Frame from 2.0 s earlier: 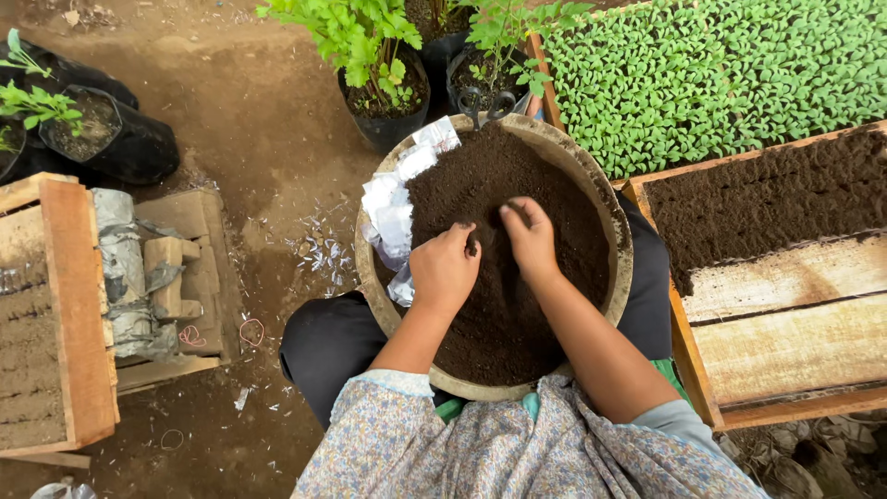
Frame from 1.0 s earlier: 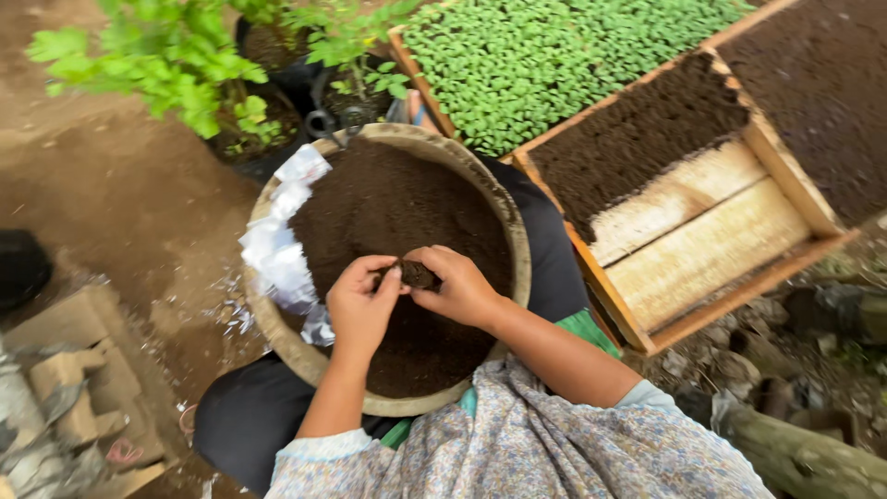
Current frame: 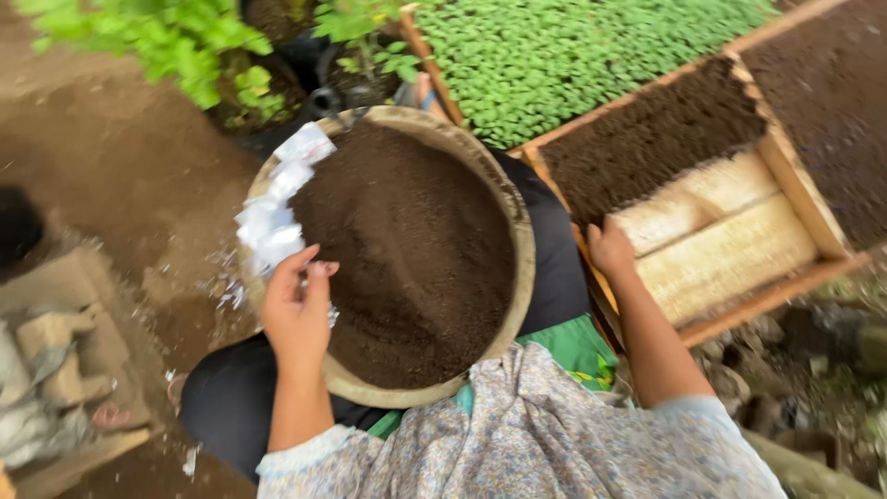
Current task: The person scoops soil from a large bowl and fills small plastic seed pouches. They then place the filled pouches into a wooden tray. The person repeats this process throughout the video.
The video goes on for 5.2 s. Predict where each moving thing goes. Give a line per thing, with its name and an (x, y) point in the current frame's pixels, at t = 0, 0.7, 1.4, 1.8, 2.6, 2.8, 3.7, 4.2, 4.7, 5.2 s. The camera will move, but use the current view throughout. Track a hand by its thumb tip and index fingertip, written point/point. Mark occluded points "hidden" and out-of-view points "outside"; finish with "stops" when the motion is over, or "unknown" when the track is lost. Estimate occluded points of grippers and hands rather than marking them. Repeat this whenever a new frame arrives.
small plastic seed pouch: hidden (338, 329) (423, 266) (414, 273) (382, 281) (373, 282) (359, 306) (394, 278) stops
left hand: (319, 268)/(316, 250) (282, 263)/(280, 243) (413, 275)/(417, 265) (411, 280)/(411, 278) (391, 279)/(370, 259) (362, 280)/(360, 262) (342, 298)/(341, 289) (384, 263)/(386, 265) (392, 273)/(388, 274) (384, 273)/(388, 262)
right hand: (588, 224)/(598, 225) (375, 360)/(346, 345) (435, 271)/(440, 264) (431, 283)/(424, 269) (398, 301)/(393, 282) (389, 315)/(384, 283) (401, 220)/(398, 201) (437, 179)/(403, 180) (369, 215)/(371, 226) (414, 254)/(415, 242)

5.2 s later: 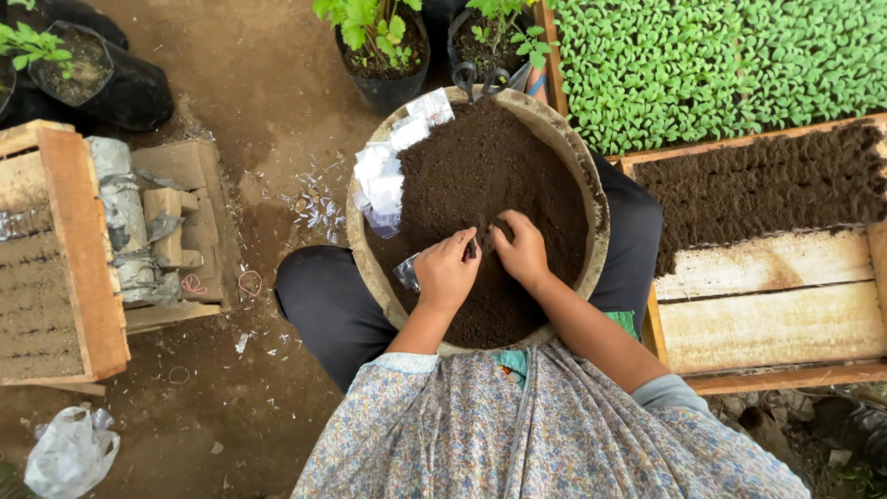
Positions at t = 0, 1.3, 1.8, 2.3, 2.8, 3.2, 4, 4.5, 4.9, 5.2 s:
small plastic seed pouch: (475, 247) (702, 245) (682, 259) (663, 260) hidden hidden hidden hidden hidden hidden
small plastic seed pouch: (407, 273) (407, 273) (411, 270) (424, 267) (481, 272) (494, 288) (489, 290) (487, 289) (483, 269) (462, 237)
left hand: (469, 237)/(475, 229) (405, 281)/(390, 264) (404, 280)/(391, 263) (425, 270)/(419, 274) (471, 267)/(475, 261) (486, 279)/(486, 276) (487, 290)/(488, 286) (488, 284)/(492, 279) (471, 265)/(474, 251) (446, 235)/(446, 233)
right hand: (492, 228)/(496, 217) (688, 250)/(710, 235) (676, 264)/(683, 257) (670, 252)/(673, 257) (700, 242)/(711, 219) (506, 285)/(499, 266) (503, 294)/(495, 285) (488, 322)/(483, 305) (484, 311)/(482, 271) (539, 260)/(560, 234)

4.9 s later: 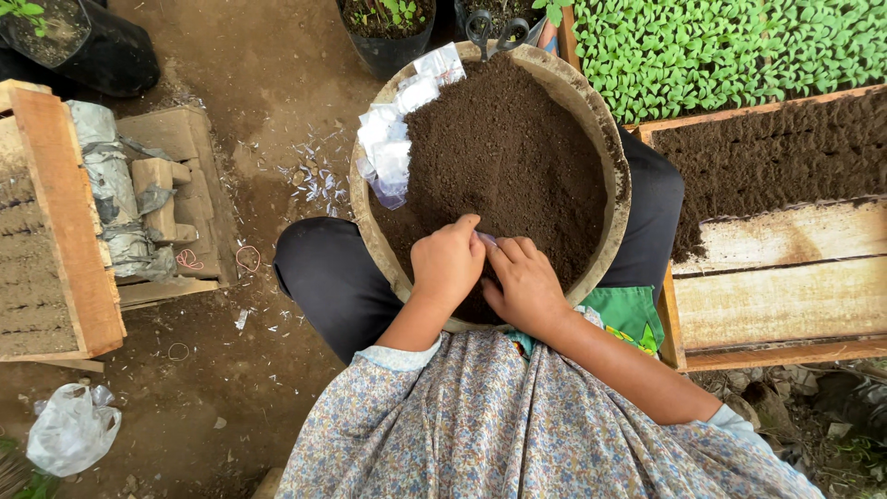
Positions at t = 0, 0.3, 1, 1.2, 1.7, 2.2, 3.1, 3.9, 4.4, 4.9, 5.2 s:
small plastic seed pouch: (485, 240) (464, 206) (486, 197) (482, 203) (475, 204) (472, 207) (673, 218) (677, 231) hidden hidden hidden
small plastic seed pouch: hidden hidden hidden hidden hidden (388, 197) (388, 197) (377, 188) (426, 217) (488, 253) (490, 255)
left hand: (473, 236)/(476, 222) (446, 204)/(446, 202) (474, 191)/(474, 182) (468, 199)/(470, 203) (473, 195)/(476, 189) (470, 200)/(468, 191) (380, 204)/(363, 179) (372, 188)/(367, 182) (383, 195)/(379, 178) (485, 259)/(483, 261) (493, 262)/(483, 249)
right hand: (486, 284)/(484, 243) (544, 230)/(565, 203) (531, 109)/(493, 98) (492, 124)/(485, 136) (493, 171)/(497, 153) (497, 161)/(498, 165) (650, 223)/(669, 202) (683, 223)/(695, 215) (596, 203)/(609, 161) (496, 253)/(486, 222) (497, 251)/(497, 249)

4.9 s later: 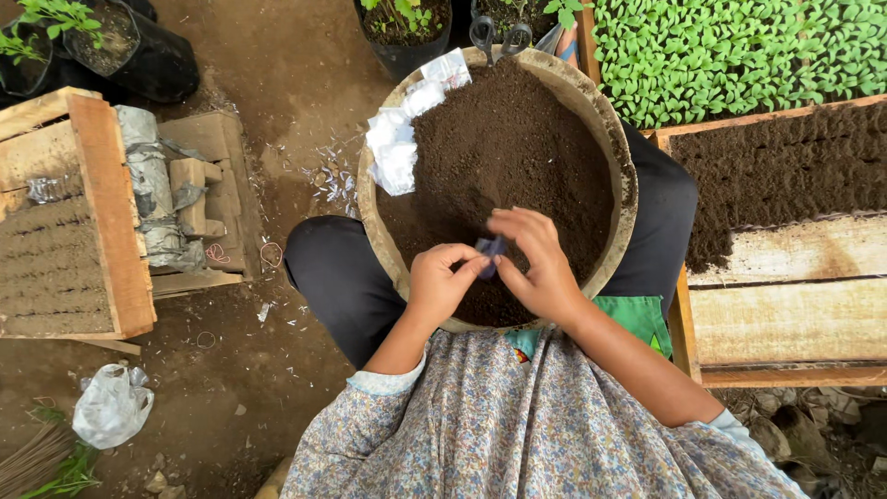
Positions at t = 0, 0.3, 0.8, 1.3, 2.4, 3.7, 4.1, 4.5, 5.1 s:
small plastic seed pouch: (489, 255) (494, 257) (503, 262) (509, 268) (496, 260) (482, 197) (476, 199) stops
left hand: (488, 261)/(486, 262) (497, 264)/(488, 251) (494, 262)/(493, 259) (500, 249)/(505, 267) (494, 252)/(496, 252) (473, 186)/(472, 185) (466, 191)/(468, 200) (471, 193)/(476, 183) (470, 203)/(472, 195)
right hand: (497, 255)/(487, 224) (502, 253)/(502, 252) (498, 269)/(503, 268) (516, 260)/(513, 278) (496, 286)/(488, 273) (559, 149)/(540, 138) (488, 126)/(478, 134) (519, 155)/(523, 137) (520, 155)/(501, 159)

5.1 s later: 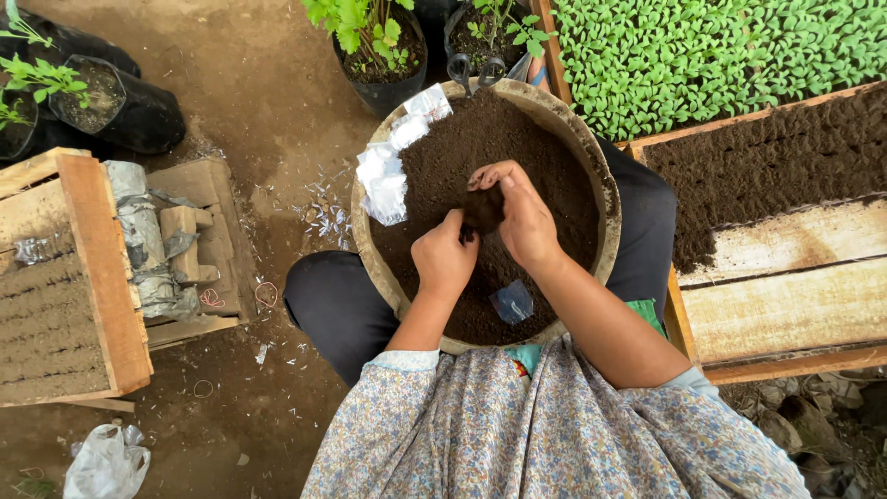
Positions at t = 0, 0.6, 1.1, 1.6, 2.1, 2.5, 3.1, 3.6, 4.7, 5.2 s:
small plastic seed pouch: (468, 229) (536, 262) (747, 241) hidden hidden hidden hidden hidden hidden hidden
small plastic seed pouch: (511, 302) (511, 302) (511, 302) (514, 298) (511, 289) (510, 299) (508, 298) (504, 286) (489, 245) (481, 247)
left hand: (463, 228)/(464, 220) (525, 265)/(528, 241) (503, 299)/(480, 292) (498, 296)/(494, 294) (511, 292)/(507, 287) (503, 290)/(510, 284) (503, 296)/(501, 290) (514, 287)/(494, 265) (480, 242)/(482, 240) (475, 245)/(475, 242)
right hand: (507, 179)/(489, 185) (526, 271)/(525, 242) (731, 244)/(750, 235) (698, 233)/(721, 225) (525, 286)/(521, 281) (517, 289)/(516, 289) (515, 300)/(511, 293) (508, 310)/(505, 288) (532, 154)/(500, 151) (489, 188)/(485, 201)

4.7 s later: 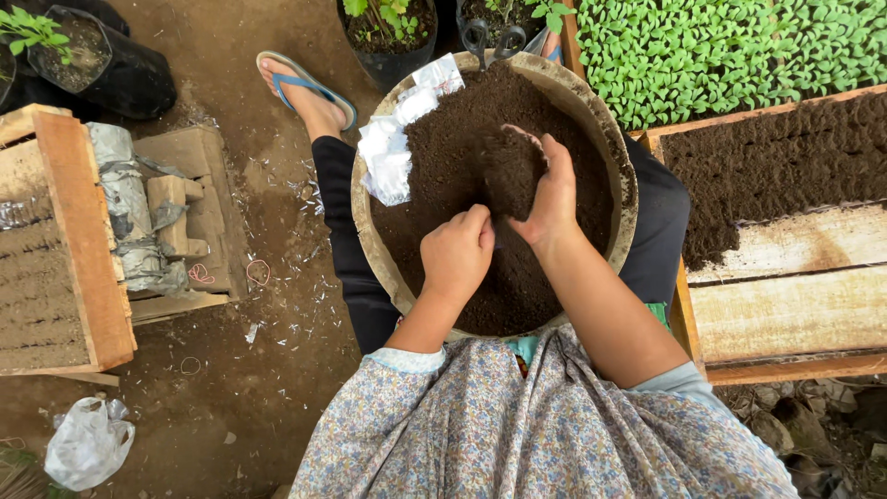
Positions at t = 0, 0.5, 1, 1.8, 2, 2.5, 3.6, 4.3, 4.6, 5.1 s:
small plastic seed pouch: (492, 229) (483, 231) (488, 237) (496, 239) (531, 254) (764, 237) hidden hidden hidden hidden
small plastic seed pouch: hidden hidden hidden hidden hidden hidden (402, 204) (505, 263) (503, 263) (498, 275)
left hand: (482, 224)/(484, 223) (476, 228)/(476, 225) (481, 230)/(488, 218) (487, 239)/(495, 231) (518, 252)/(521, 233) (477, 259)/(474, 232) (418, 305)/(421, 295) (509, 289)/(485, 248) (492, 271)/(497, 268) (496, 285)/(490, 285)
right hand: (543, 133)/(509, 128) (496, 165)/(491, 179) (498, 199)/(500, 193) (501, 259)/(500, 213) (520, 265)/(519, 231) (757, 239)/(769, 232) (423, 238)/(403, 209) (517, 262)/(525, 253) (514, 269)/(522, 263) (508, 284)/(508, 278)

